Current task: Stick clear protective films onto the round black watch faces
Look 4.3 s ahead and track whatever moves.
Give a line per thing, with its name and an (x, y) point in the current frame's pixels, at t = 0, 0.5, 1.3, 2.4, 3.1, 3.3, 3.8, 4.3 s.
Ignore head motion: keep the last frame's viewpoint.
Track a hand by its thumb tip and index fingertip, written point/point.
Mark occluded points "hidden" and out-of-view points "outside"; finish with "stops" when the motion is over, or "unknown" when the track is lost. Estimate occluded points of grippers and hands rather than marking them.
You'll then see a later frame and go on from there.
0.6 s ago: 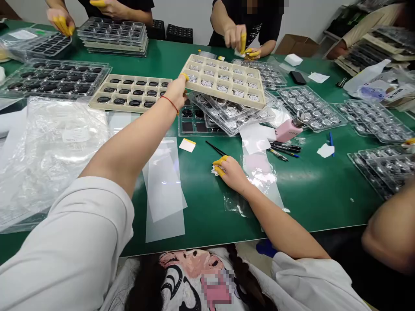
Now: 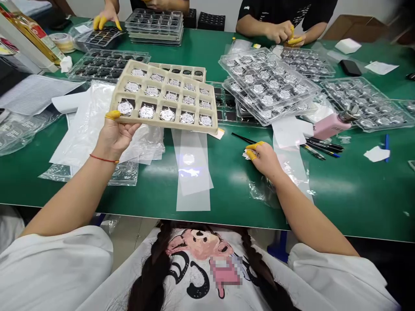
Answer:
beige compartment tray of watches: (165, 97) (181, 112) stops
round black-faced watch: (206, 121) (213, 131) (206, 161) (199, 169) stops
round black-faced watch: (187, 118) (197, 129) stops
round black-faced watch: (167, 114) (181, 128) stops
small white wiping cloth: (248, 154) (244, 154) (244, 154) (251, 154) (190, 168) (206, 156) (192, 171) (203, 159)
left hand: (136, 112)/(131, 109) (134, 121)/(131, 116) (205, 171)/(206, 148) (200, 178)/(198, 159) stops
right hand: (247, 152)/(244, 150) (213, 133)/(215, 132) (193, 161)/(203, 156) (248, 151)/(254, 154) (196, 171)/(191, 170) (208, 155)/(204, 153) (200, 176)/(194, 179) (212, 162)/(201, 162)

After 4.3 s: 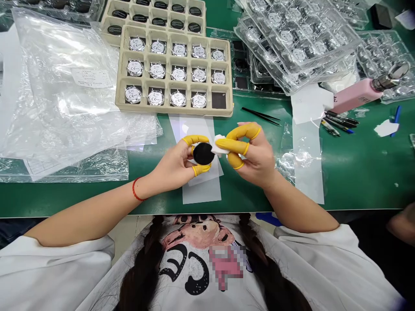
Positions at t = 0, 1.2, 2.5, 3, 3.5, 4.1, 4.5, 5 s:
round black-faced watch: (204, 154) (43, 144) outside outside (17, 198) (56, 206) (74, 209) (117, 231)
small white wiping cloth: (219, 144) (274, 133) stops
clear printed protective film sheet: hidden hidden hidden hidden hidden (131, 203) (119, 205) (162, 211)
left hand: (212, 169)/(207, 144) (69, 151)/(35, 130) (18, 153)/outside (35, 195)/outside (57, 192)/(2, 191) (82, 203)/(51, 198) (102, 206)/(63, 202) (145, 223)/(108, 228)
right hand: (226, 147)/(210, 147) (121, 146)/(113, 138) (95, 134)/(93, 123) (97, 143)/(99, 122) unknown

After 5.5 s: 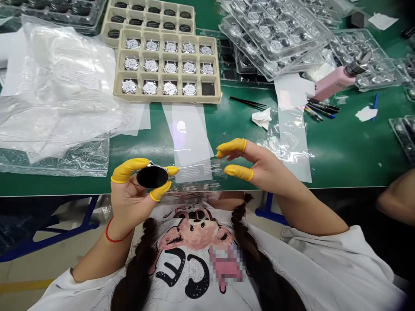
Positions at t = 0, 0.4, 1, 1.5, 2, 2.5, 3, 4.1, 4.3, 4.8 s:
round black-faced watch: (152, 177) (168, 166) (193, 175) (193, 175) (193, 175) (193, 175) (194, 174) (195, 164) (195, 164) (192, 169)
clear printed protective film sheet: (196, 175) (203, 178) (208, 185) (208, 186) (208, 186) (209, 186) (210, 192) (217, 181) (218, 180) (206, 193)
small white and yellow squeegee card: hidden hidden hidden hidden hidden hidden hidden (218, 108) (232, 116) (194, 172)
left hand: (172, 185)/(151, 165) (184, 178)/(167, 156) (204, 187)/(196, 162) (202, 187)/(197, 161) (202, 186)/(197, 161) (202, 187)/(197, 162) (204, 187)/(196, 162) (205, 173)/(195, 156) (205, 177)/(196, 159) (202, 183)/(196, 161)
right hand: (220, 171)/(216, 152) (229, 168)/(230, 170) (191, 168)/(203, 172) (189, 170)/(201, 170) (189, 169)/(200, 170) (192, 168)/(200, 170) (197, 165)/(202, 165) (221, 115)/(222, 104) (231, 127)/(230, 120) (197, 173)/(194, 169)

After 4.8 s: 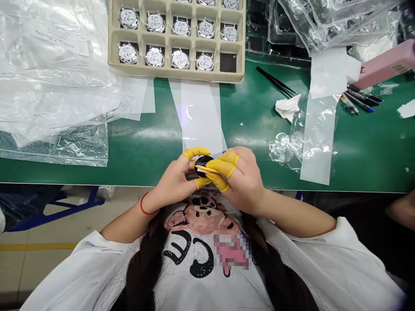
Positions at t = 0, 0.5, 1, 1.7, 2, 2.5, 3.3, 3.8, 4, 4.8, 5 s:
round black-faced watch: (204, 165) (205, 166) (209, 165) (226, 60) (229, 63) stops
round black-faced watch: (205, 62) (205, 62) (205, 62) (205, 62) (205, 62) (197, 161) (207, 170) (210, 169) (211, 170) (206, 169) (202, 169)
small white wiping cloth: (288, 107) (288, 107) (288, 107) (288, 107) (288, 107) (288, 107) (288, 107) (275, 111) (201, 190) (198, 183) (204, 153)
clear printed protective film sheet: (217, 192) (219, 188) (227, 185) (221, 178) (217, 178) (223, 184) (236, 191) (238, 190) (234, 190) (224, 189) (222, 189)
small white and yellow squeegee card: (207, 169) (214, 149) (243, 131) stops
left hand: (213, 181)/(207, 155) (212, 180)/(210, 153) (220, 176)/(213, 151) (205, 164)/(206, 145) (200, 161)/(205, 149) (210, 174)/(203, 144) (220, 182)/(212, 153) (222, 183)/(209, 157) (221, 188)/(215, 158) (215, 185)/(208, 157) (217, 183)/(202, 152)
right hand: (210, 173)/(208, 168) (215, 155)/(211, 150) (236, 133)/(234, 128) (215, 46)/(220, 56) (197, 68)/(202, 61) (205, 164)/(201, 164) (250, 153)/(247, 148) (273, 121)/(268, 119) (214, 180)/(210, 182) (210, 177)/(204, 182) (208, 154)/(205, 151)

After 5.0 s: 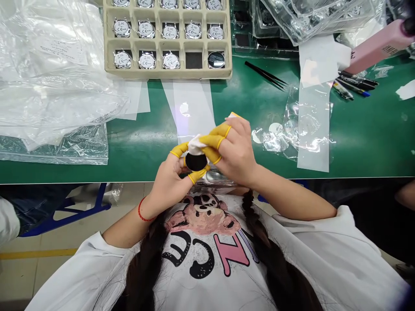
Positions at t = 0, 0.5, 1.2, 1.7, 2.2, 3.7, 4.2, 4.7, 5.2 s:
round black-faced watch: (196, 161) (181, 158) (200, 160) (201, 160) (200, 160) (197, 157) (197, 159) (195, 157) (199, 160)
small white wiping cloth: (196, 145) (200, 129) stops
clear printed protective film sheet: (216, 179) (214, 167) (221, 173) (222, 174) (221, 174) (220, 173) (212, 179) stops
small white and yellow squeegee card: (234, 116) (234, 116) (234, 116) (234, 116) (234, 116) (239, 124) (203, 146) (194, 163) (209, 166)
left hand: (210, 172)/(196, 145) (195, 167)/(178, 147) (210, 173)/(201, 146) (212, 173)/(203, 147) (212, 174)/(202, 146) (208, 169)/(198, 146) (206, 171)/(198, 148) (208, 176)/(199, 147) (207, 175)/(200, 149)
right hand: (201, 145)/(198, 144) (220, 145)/(217, 146) (204, 152)/(213, 154) (206, 156)/(211, 157) (209, 155)/(212, 156) (236, 132)/(242, 123) (201, 153)/(198, 148) (204, 162)/(192, 162) (210, 169)/(206, 164)

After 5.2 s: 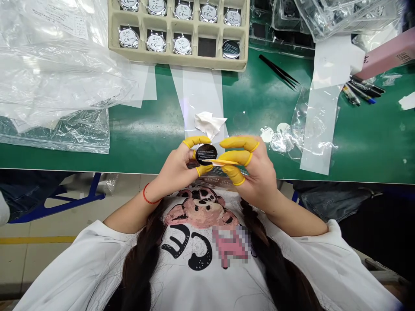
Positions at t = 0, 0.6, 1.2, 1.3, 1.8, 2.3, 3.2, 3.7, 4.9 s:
round black-faced watch: (206, 155) (203, 156) (204, 153) (204, 152) (204, 151) (206, 140) hidden hidden (206, 45)
round black-faced watch: (182, 45) (182, 45) (182, 45) (182, 45) (182, 45) (182, 45) (182, 45) (182, 50) (195, 156)
clear printed protective film sheet: (219, 177) (214, 177) (224, 178) (220, 180) (218, 181) (224, 171) (209, 148) (213, 151) (229, 184)
small white and yellow squeegee card: (219, 162) (208, 159) (209, 137) (210, 155) (215, 167) (244, 130) (255, 125) stops
left hand: (213, 171)/(207, 144) (213, 171)/(207, 145) (215, 169)/(205, 139) (216, 170)/(206, 142) (212, 169)/(204, 141) (218, 154)/(207, 125) (191, 131)/(191, 116) (184, 119)/(179, 107) (209, 170)/(195, 144)
right hand: (220, 165)/(216, 160) (214, 159)/(209, 158) (213, 143)/(205, 138) (216, 152)/(203, 148) (226, 166)/(216, 165) (242, 117)/(231, 113) (184, 57)/(184, 48) (185, 62)/(179, 58) (211, 121)/(210, 109)

